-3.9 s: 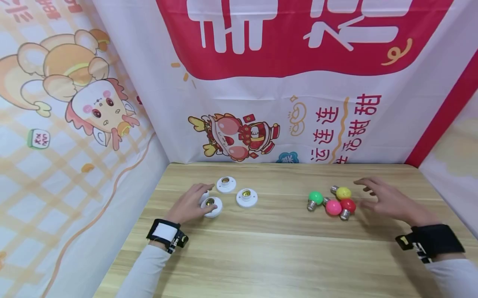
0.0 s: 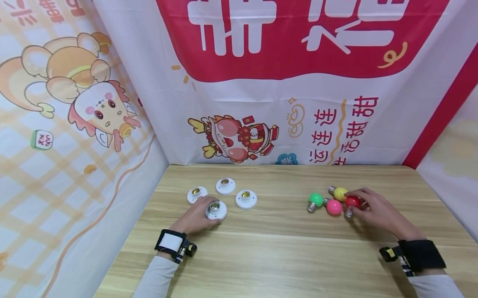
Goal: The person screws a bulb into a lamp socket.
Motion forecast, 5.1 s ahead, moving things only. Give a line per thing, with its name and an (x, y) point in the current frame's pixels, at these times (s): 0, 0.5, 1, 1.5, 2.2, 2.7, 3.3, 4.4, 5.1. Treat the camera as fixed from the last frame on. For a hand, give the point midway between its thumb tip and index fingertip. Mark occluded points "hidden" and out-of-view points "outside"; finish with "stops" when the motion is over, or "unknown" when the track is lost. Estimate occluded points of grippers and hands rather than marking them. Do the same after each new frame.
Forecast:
white lamp socket: (216, 210) (217, 210) (218, 210) (221, 209) (227, 210) (231, 210) (236, 211) (246, 210) (253, 211)
red light bulb: (353, 204) (351, 201) (349, 199) (347, 198) (342, 198) (338, 196) (332, 195) (327, 195) (322, 197)
left hand: (217, 212) (218, 211) (220, 211) (223, 210) (229, 210) (232, 211) (236, 212) (246, 211) (253, 213)
right hand: (343, 202) (342, 200) (339, 198) (337, 198) (333, 198) (329, 197) (323, 195) (319, 196) (313, 198)

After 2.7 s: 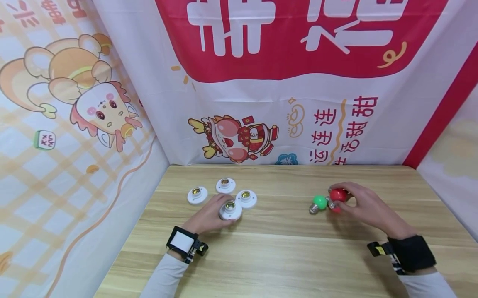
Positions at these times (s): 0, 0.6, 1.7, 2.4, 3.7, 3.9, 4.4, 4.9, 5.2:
white lamp socket: (231, 210) (235, 211) (245, 210) (252, 211) (264, 214) (265, 214) (269, 214) (272, 214) (273, 215)
red light bulb: (338, 196) (331, 195) (326, 195) (321, 196) (313, 197) (311, 198) (306, 199) (302, 200) (300, 200)
left hand: (231, 211) (236, 211) (245, 211) (253, 213) (264, 215) (265, 216) (269, 216) (272, 216) (273, 216)
right hand: (329, 197) (322, 195) (318, 196) (312, 197) (304, 199) (303, 199) (297, 201) (294, 201) (291, 202)

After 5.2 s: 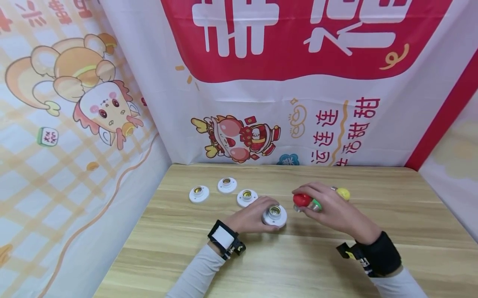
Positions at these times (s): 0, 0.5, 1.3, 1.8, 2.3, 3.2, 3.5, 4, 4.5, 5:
white lamp socket: (275, 215) (277, 213) (282, 214) (284, 215) stops
red light bulb: (302, 200) (299, 199) (292, 200) (290, 201) (288, 202) stops
left hand: (275, 216) (277, 213) (284, 214) stops
right hand: (293, 202) (290, 201) (284, 202) (282, 203) (281, 204) (281, 204) stops

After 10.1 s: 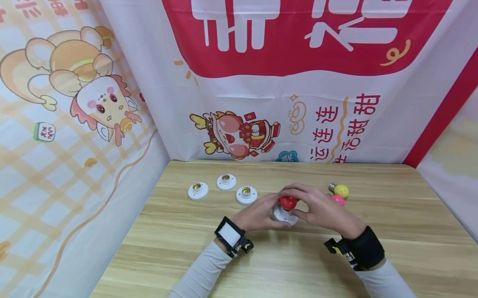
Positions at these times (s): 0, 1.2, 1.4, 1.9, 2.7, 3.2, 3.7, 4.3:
right hand: (280, 204) (280, 201) (277, 201) (278, 201) (277, 201) (278, 199) (277, 196) (278, 192)

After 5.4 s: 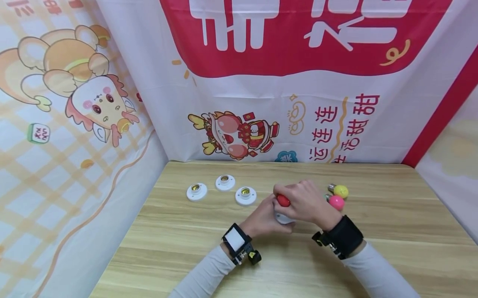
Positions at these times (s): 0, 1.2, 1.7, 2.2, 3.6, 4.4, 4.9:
white lamp socket: (284, 216) (282, 212) (279, 214) (281, 218) (281, 210) (278, 207) (275, 203)
red light bulb: (283, 200) (283, 193) (281, 197) (282, 202) (281, 192) stops
left hand: (291, 210) (290, 203) (288, 207) (288, 214) (287, 200) (285, 200) (279, 198)
right hand: (273, 200) (274, 190) (270, 196) (271, 204) (272, 190) stops

